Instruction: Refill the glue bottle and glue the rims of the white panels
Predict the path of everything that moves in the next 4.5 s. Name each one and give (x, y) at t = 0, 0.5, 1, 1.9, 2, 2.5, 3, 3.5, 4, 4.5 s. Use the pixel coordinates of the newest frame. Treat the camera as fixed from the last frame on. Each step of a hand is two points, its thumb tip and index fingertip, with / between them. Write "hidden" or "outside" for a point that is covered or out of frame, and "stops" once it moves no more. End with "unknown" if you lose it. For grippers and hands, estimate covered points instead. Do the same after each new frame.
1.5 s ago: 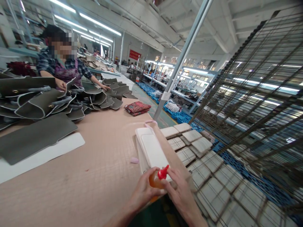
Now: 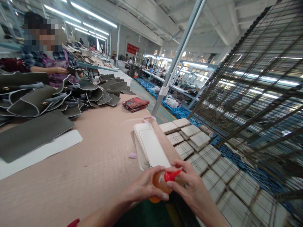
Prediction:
plastic glue squeeze bottle: (160, 185) (161, 191) (161, 173) (164, 179) (168, 184) (169, 173) (176, 201) (180, 204) (176, 189) (186, 185)
red nozzle cap: (171, 176) (171, 180) (169, 168) (171, 160) (178, 165) (175, 157) (188, 176) (190, 181) (180, 173) (183, 167)
left hand: (172, 204)/(174, 174) (172, 210)/(176, 180) (173, 189)/(167, 166) (176, 182)/(174, 165) (178, 188)/(180, 170) (177, 176)/(173, 161) (191, 201)/(196, 189) (198, 209)/(199, 182) (191, 196)/(177, 173) (198, 183)/(178, 168)
right hand: (168, 180)/(165, 175) (172, 187)/(166, 177) (168, 175)/(172, 166) (186, 166)/(186, 152) (190, 171)/(182, 155) (174, 163)/(172, 161) (188, 182)/(175, 170) (192, 188)/(180, 176) (225, 171)/(218, 156) (191, 198)/(187, 179)

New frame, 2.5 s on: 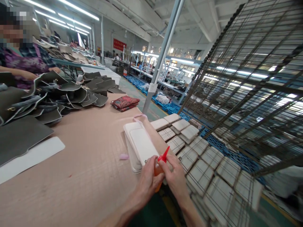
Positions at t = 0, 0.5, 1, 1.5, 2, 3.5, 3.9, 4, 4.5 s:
plastic glue squeeze bottle: (159, 174) (164, 206) (169, 207) (167, 189) (177, 182) hidden hidden hidden hidden
red nozzle cap: (163, 157) (175, 177) (178, 181) (170, 172) (174, 165) hidden hidden hidden hidden
white rounded panel: (31, 159) (31, 159) (31, 159) (31, 159) (31, 159) (31, 159) outside (2, 173) (2, 163)
left hand: (166, 176)/(163, 161) (177, 206)/(184, 189) (186, 210)/(187, 180) (181, 194)/(168, 172) (187, 179)/(169, 166) (39, 215)/(34, 205) (17, 184)/(31, 170) (20, 178)/(34, 166) (19, 167)/(23, 169)
right hand: (163, 163)/(161, 161) (175, 184)/(163, 172) (180, 188)/(169, 177) (211, 164)/(205, 150) (182, 195)/(178, 176) (134, 125)/(131, 122) (131, 113)/(126, 115) unknown

